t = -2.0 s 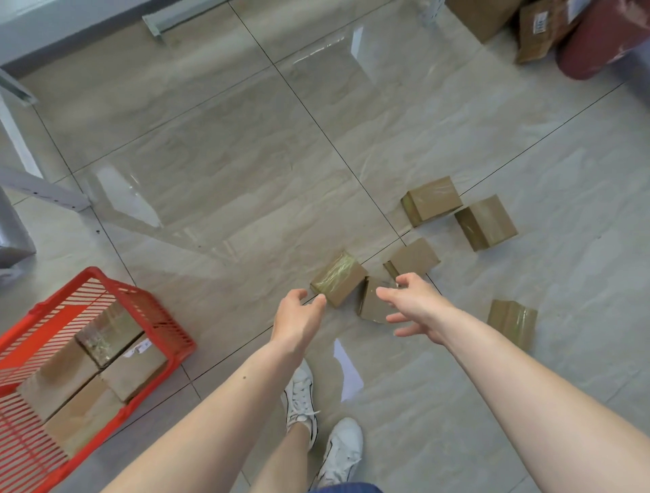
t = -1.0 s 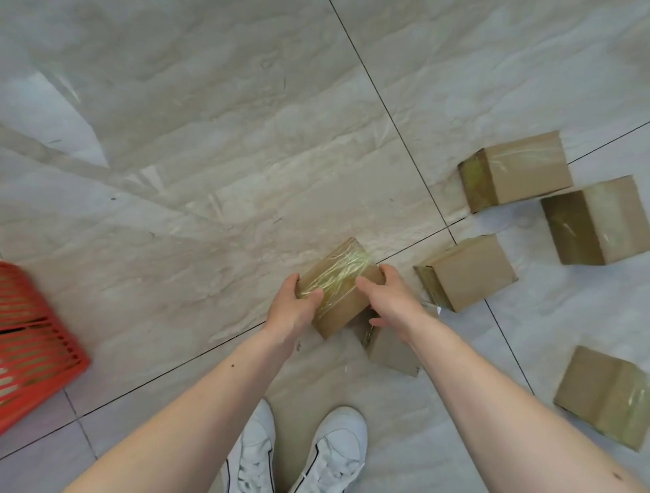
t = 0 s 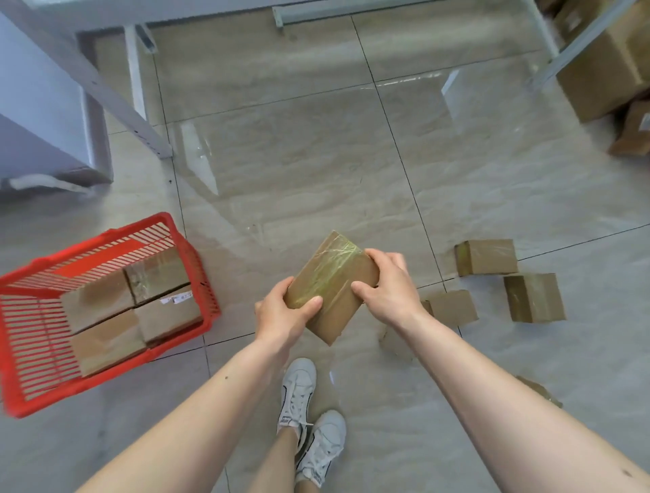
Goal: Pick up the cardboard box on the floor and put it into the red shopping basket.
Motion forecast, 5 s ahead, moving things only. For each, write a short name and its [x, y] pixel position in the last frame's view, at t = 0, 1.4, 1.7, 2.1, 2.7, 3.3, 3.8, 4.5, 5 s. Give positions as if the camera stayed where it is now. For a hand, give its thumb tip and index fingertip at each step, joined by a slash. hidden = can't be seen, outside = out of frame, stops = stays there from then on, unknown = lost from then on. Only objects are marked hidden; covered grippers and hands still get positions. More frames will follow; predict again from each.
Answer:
cardboard box with wide yellowish tape: [331, 286] [3, 337] [17, 308] [62, 302] stops
left hand: [324, 299]/[305, 279] outside outside [27, 323]/[20, 312] [8, 320]/outside outside [113, 309]/[128, 276] [420, 336]/[406, 300] [527, 284]/[507, 261]
right hand: [354, 282]/[362, 252] [10, 335]/[43, 320] [30, 309]/[57, 296] [72, 303]/[96, 292] [52, 306]/[86, 292] [18, 283]/[42, 280] [168, 318]/[191, 312] [454, 363]/[459, 360] [578, 313]/[582, 313]

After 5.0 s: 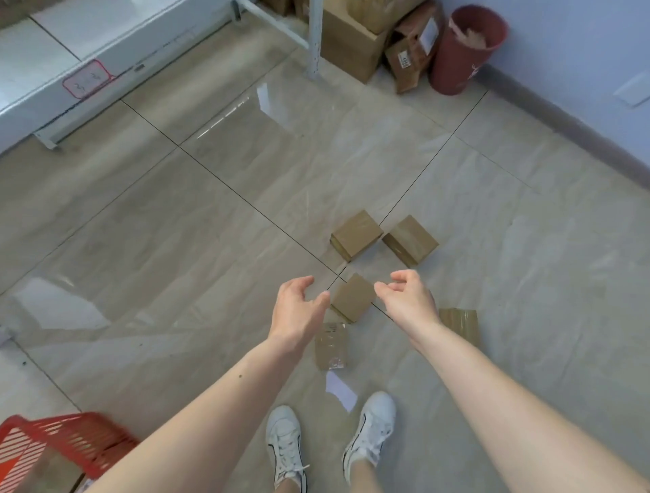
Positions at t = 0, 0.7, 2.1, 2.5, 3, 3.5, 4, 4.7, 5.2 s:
brown cardboard box with clear tape: [355, 235] [355, 235] [324, 202] [300, 235] [202, 359] outside outside outside [31, 487]
left hand: [324, 290]/[311, 273] [358, 234]/[343, 229] [307, 188]/[285, 194] [278, 232]/[252, 239] [154, 405]/[128, 419] outside outside outside outside
right hand: [379, 282]/[390, 274] [388, 228]/[399, 224] [339, 178]/[352, 183] [309, 214]/[325, 220] [188, 363]/[216, 340] outside outside outside outside/[16, 483]

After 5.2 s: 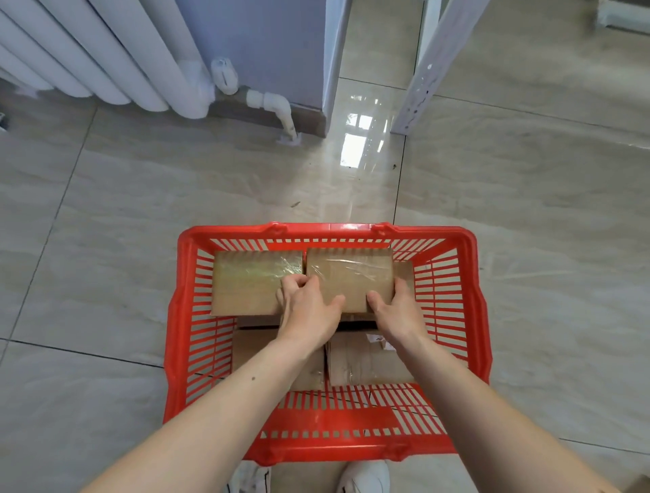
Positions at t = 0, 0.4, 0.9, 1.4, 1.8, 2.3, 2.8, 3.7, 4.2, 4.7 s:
left hand: [340, 290]/[316, 277] [356, 296]/[325, 269] outside/[584, 346] outside unknown
right hand: [368, 292]/[381, 277] [433, 291]/[427, 291] outside outside unknown

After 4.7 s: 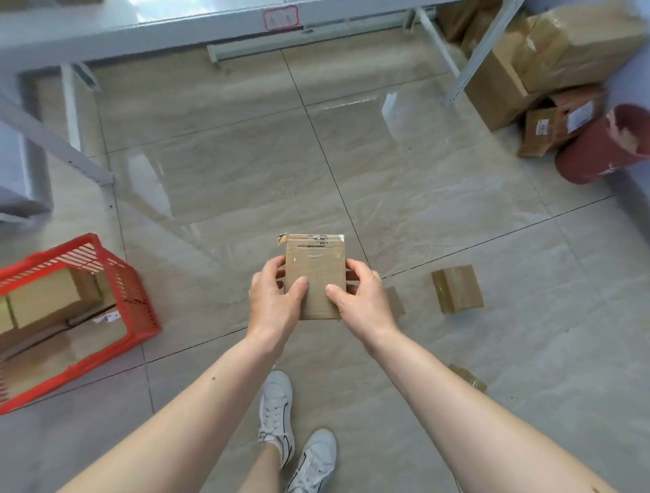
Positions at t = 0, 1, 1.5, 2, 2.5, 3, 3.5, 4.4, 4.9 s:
small cardboard box with black print: [315, 276] outside outside outside outside stops
left hand: [304, 279]/[294, 257] outside outside outside outside outside outside [187, 412]/[189, 381] [313, 339]/[305, 319]
right hand: [329, 286]/[340, 260] outside outside outside outside/[3, 364] outside outside [229, 430]/[245, 419] [356, 365]/[370, 366]

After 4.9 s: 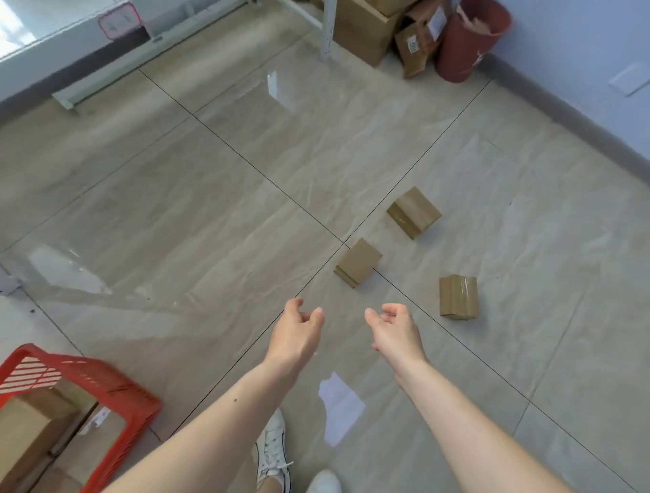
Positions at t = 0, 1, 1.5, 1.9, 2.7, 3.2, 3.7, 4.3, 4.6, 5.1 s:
small plain cardboard box: [357, 262] [357, 262] [366, 253] [367, 208] [280, 261] [112, 423] outside outside outside outside
left hand: [319, 305]/[301, 294] [357, 253]/[347, 252] [361, 248]/[355, 245] [361, 197]/[353, 198] [268, 264]/[249, 268] [78, 461]/[63, 456] outside outside outside outside
right hand: [368, 308]/[380, 304] [371, 260]/[378, 267] [375, 251]/[372, 255] [379, 199]/[381, 199] [291, 255]/[291, 237] [95, 437]/[115, 398] outside outside outside outside/[39, 487]

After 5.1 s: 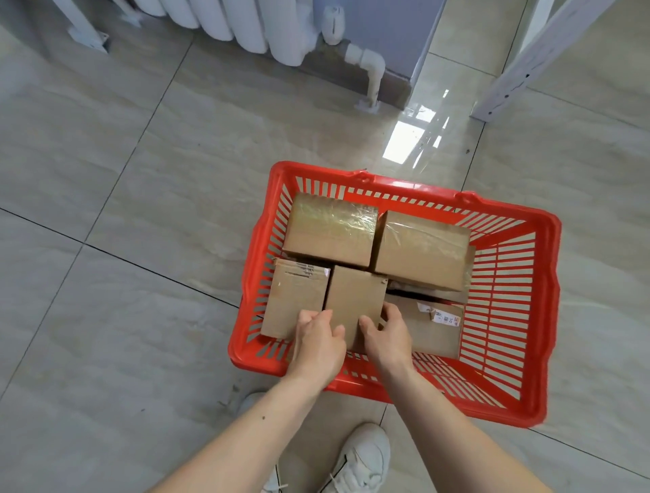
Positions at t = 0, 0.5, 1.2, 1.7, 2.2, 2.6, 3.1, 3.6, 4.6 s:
left hand: [339, 323]/[326, 308] [377, 326]/[363, 311] outside outside unknown
right hand: [363, 318]/[372, 306] [408, 341]/[428, 329] outside unknown

